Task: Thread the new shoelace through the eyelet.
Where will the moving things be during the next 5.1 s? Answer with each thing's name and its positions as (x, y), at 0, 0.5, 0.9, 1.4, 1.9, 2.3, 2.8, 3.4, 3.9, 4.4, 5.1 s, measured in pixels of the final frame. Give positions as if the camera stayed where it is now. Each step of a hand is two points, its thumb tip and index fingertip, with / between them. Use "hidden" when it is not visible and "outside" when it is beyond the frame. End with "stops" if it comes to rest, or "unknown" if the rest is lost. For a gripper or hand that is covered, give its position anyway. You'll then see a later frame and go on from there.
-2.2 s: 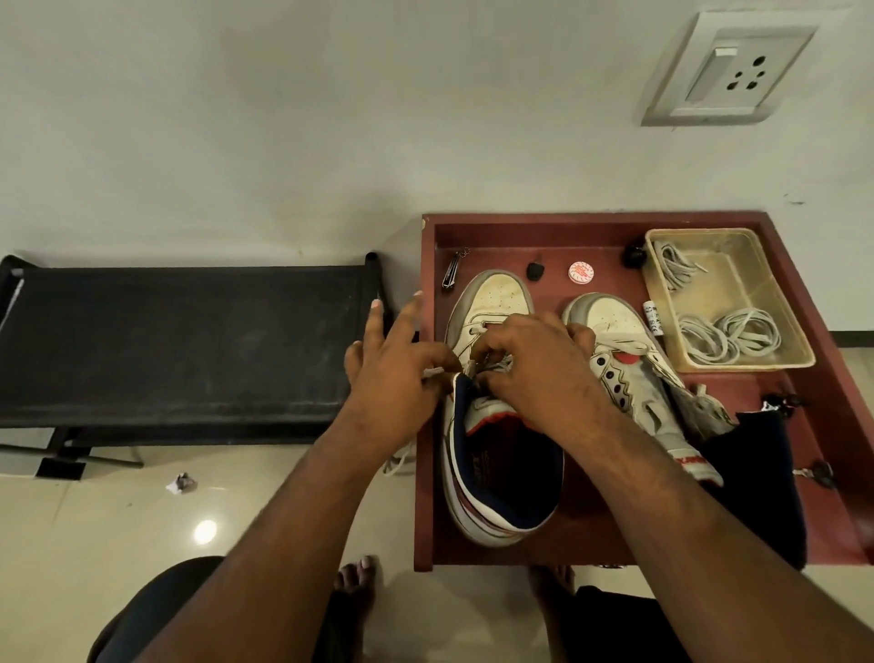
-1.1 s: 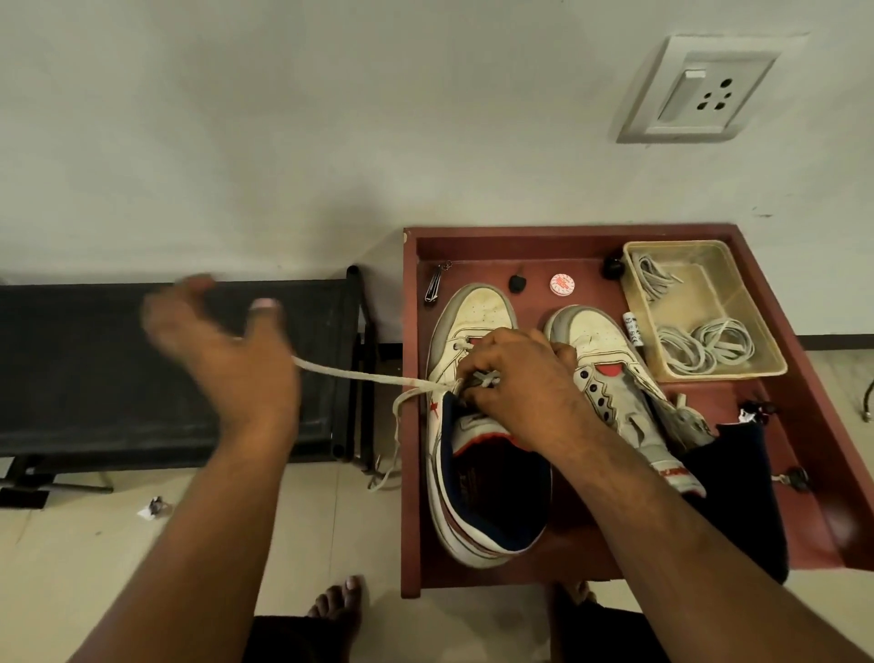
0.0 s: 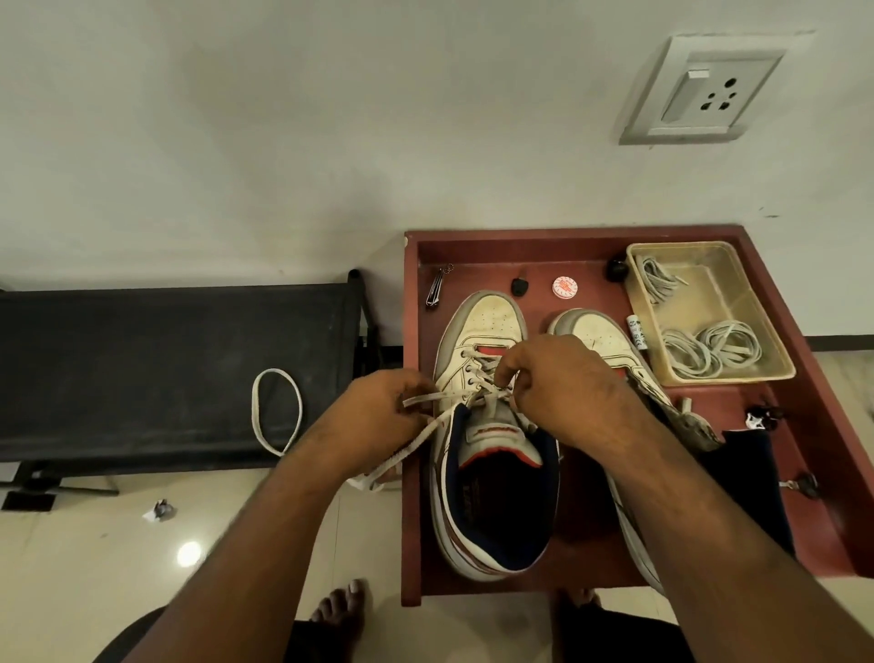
white sneaker with navy lining: (492, 435) (486, 431) (486, 431) (486, 431) (486, 431) (489, 427) (486, 424) (487, 411) (484, 411) (479, 405) (481, 405)
white shoelace: (467, 392) (447, 357) (426, 322) (480, 356) (480, 376) (480, 368) (484, 358) (474, 354) (473, 352) (480, 349) (483, 357)
left hand: (429, 414)/(446, 390) (431, 305)/(440, 329) (346, 262)/(349, 255) (464, 356)/(476, 353) (471, 360)/(480, 340) (467, 361)/(469, 336) (477, 369)/(484, 327) (457, 364)/(461, 332) (463, 358)/(485, 323) (462, 355)/(486, 338) (477, 358)/(491, 296)
right hand: (523, 392)/(490, 383) (463, 372)/(446, 364) (462, 353)/(448, 354) (499, 350)/(500, 354) (475, 364)/(488, 368) (484, 386)/(490, 386) (486, 387)/(489, 383) (482, 371)/(483, 369) (476, 361)/(480, 362) (492, 353)/(483, 357) (489, 362)/(485, 356)

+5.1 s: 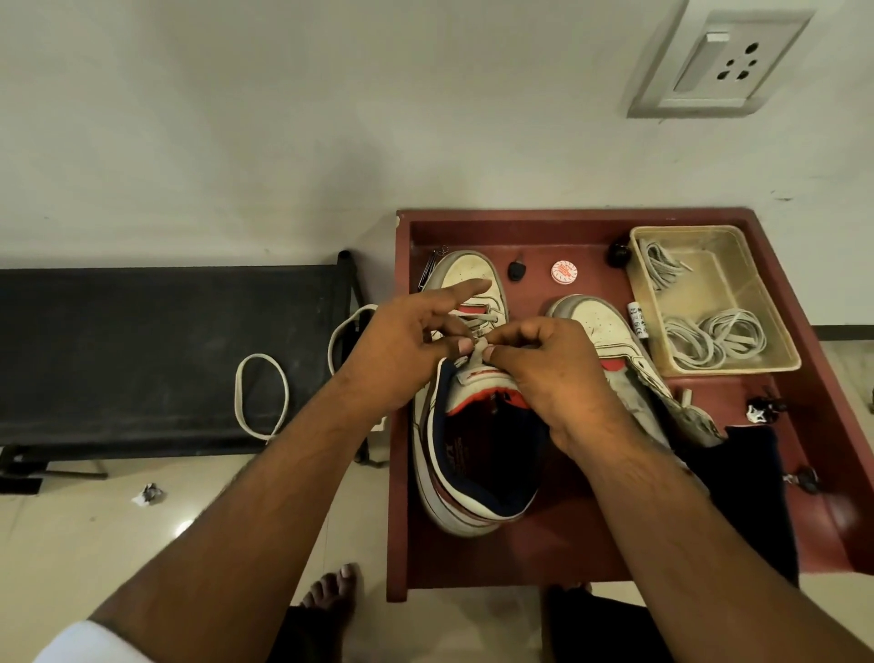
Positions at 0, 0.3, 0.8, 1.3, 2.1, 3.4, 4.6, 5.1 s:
white shoelace: (477, 343) (483, 333) (477, 338) (498, 348) (505, 359) (521, 364) (474, 345) (466, 346)
left hand: (470, 345)/(486, 279) (478, 320)/(487, 292) (480, 316)/(476, 330) (489, 343)/(495, 354) (496, 348)/(501, 357) (452, 337)/(482, 311) (433, 342)/(434, 354) (418, 329)/(405, 362)
right hand: (483, 349)/(479, 342) (494, 326)/(495, 328) (478, 360)/(489, 333) (512, 359)/(504, 331) (529, 349)/(514, 340) (664, 378)/(662, 359) (527, 359)/(497, 350) (531, 360)/(510, 315)

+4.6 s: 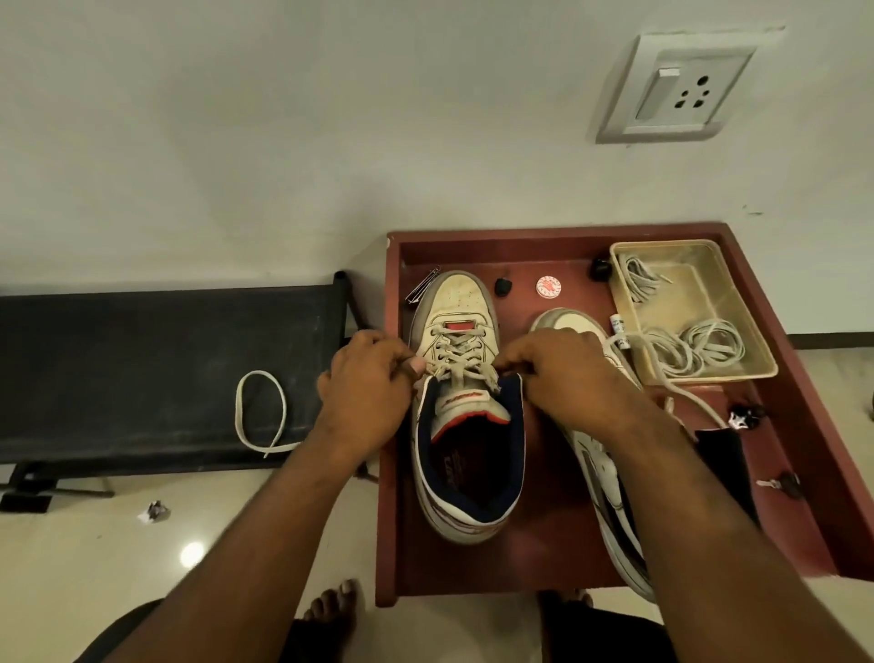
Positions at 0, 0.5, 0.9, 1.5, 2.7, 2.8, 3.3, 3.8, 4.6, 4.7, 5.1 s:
white sneaker with navy lining: (464, 407) (464, 407) (464, 407) (464, 407) (464, 407) (464, 407) (464, 407) (453, 406) (443, 407) stops
white shoelace: (459, 358) (450, 359) (450, 361) (508, 319) (454, 350) (454, 345) (465, 338) (454, 356) (434, 354) (435, 355) (383, 370)
left hand: (420, 356)/(421, 368) (405, 344)/(393, 375) (406, 358)/(394, 368) (528, 379)/(534, 358) (436, 333)/(433, 363) (420, 328)/(420, 357) (438, 340)/(442, 353) (459, 375)/(436, 368) (419, 363)/(420, 376) (416, 369)/(421, 378) (270, 274)/(261, 261)
right hand: (508, 370)/(480, 362) (512, 371)/(492, 330) (528, 384)/(530, 392) (493, 271)/(489, 228) (476, 339)/(467, 329) (523, 310)/(517, 301) (513, 343)/(503, 303) (470, 342)/(459, 338) (432, 363)/(431, 358) (433, 364)/(431, 358) (430, 372)/(433, 367)

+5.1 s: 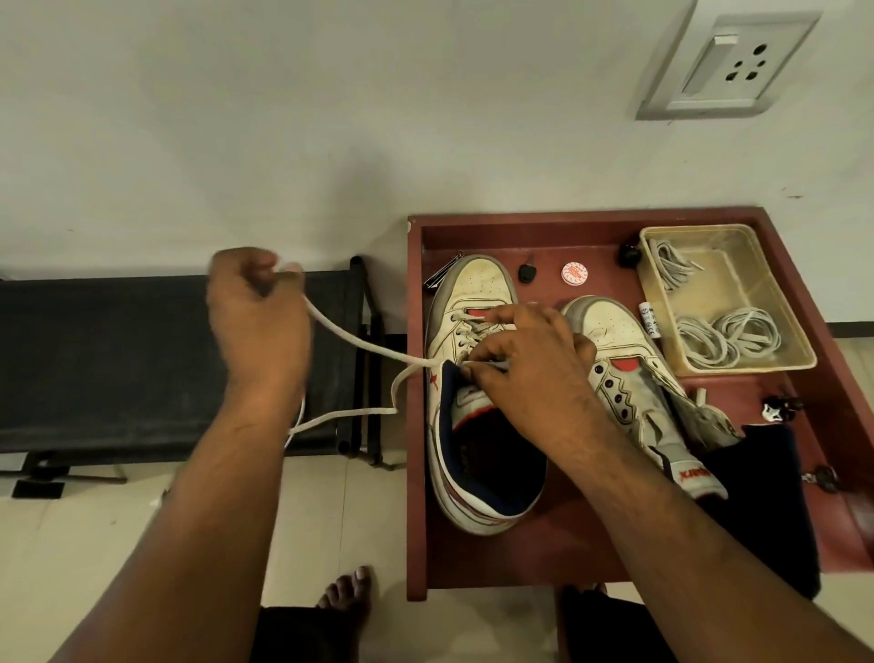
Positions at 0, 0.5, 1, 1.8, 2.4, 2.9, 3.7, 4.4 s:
white shoelace: (412, 360) (423, 347) (477, 354) (480, 351) (478, 353) (475, 328) (490, 346) (506, 329)
left hand: (295, 258)/(285, 244) (260, 255)/(266, 251) (439, 371)/(440, 367) (443, 379)/(442, 392) (446, 376)/(446, 391) (460, 293)/(475, 258) (425, 270)/(415, 225) (511, 324)/(510, 327)
right hand: (459, 362)/(461, 356) (467, 364)/(467, 343) (500, 362)/(517, 338) (508, 352)/(502, 332) (513, 353)/(494, 338) (491, 319)/(503, 268) (556, 288)/(553, 297) (519, 324)/(517, 322)

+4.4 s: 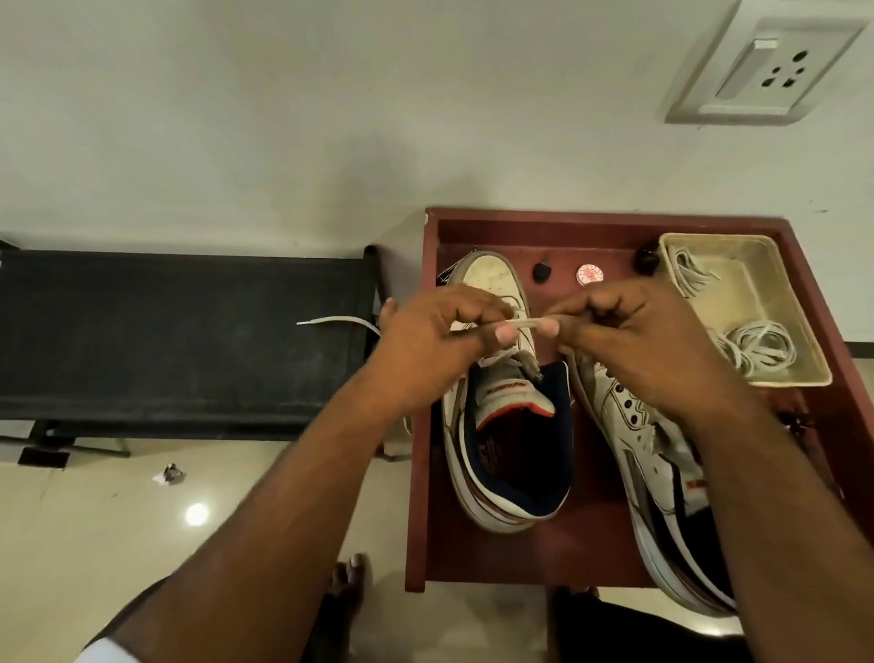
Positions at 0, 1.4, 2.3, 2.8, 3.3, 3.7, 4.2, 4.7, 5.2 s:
white shoelace: (522, 328) (519, 361) (542, 369) (553, 370) (559, 372) (562, 368) (544, 366) (534, 369) (604, 308)
left hand: (528, 324)/(525, 327) (519, 362)/(518, 352) (516, 364)/(543, 330) (518, 369)/(531, 349) (506, 361)/(531, 348) (502, 361)/(528, 347) (502, 369)/(517, 309) (499, 315)/(500, 284) (593, 380)/(588, 386)
right hand: (536, 324)/(534, 322) (539, 373)/(541, 349) (621, 375)/(610, 354) (633, 375)/(627, 352) (642, 373)/(642, 357) (687, 356)/(695, 360) (634, 346)/(633, 305) (631, 328)/(655, 357) (611, 239)/(621, 192)

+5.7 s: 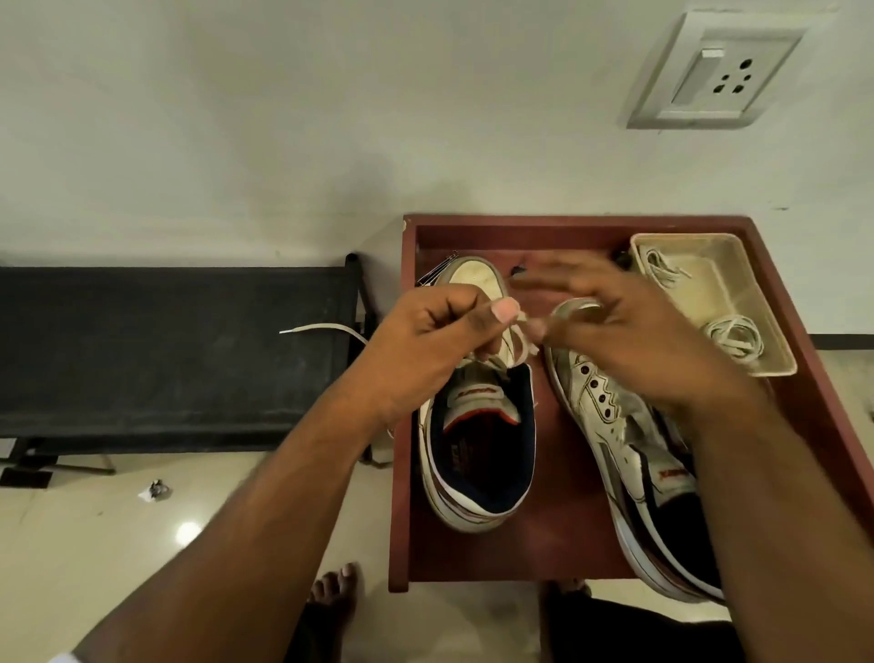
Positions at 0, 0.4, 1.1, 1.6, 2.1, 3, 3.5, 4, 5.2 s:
white sneaker with navy lining: (475, 396) (475, 396) (475, 396) (482, 387) (480, 375) (474, 377) stops
white shoelace: (511, 339) (506, 325) (491, 340) (482, 333) (473, 339) (467, 328) (468, 312) (432, 345) (427, 343)
left hand: (513, 298)/(494, 350) (487, 314)/(489, 325) (469, 326)/(442, 352) (450, 364)/(445, 373) (434, 347)/(440, 365) (442, 343)/(444, 361) (428, 342)/(442, 354) (341, 338)/(351, 348) (343, 319)/(346, 321)
right hand: (523, 326)/(508, 292) (561, 325)/(555, 271) (537, 323)/(525, 312) (506, 307)/(492, 297) (471, 340)/(457, 327) (456, 330)/(456, 335) (451, 338)/(446, 325) (450, 346)/(439, 332) (455, 352)/(446, 330)

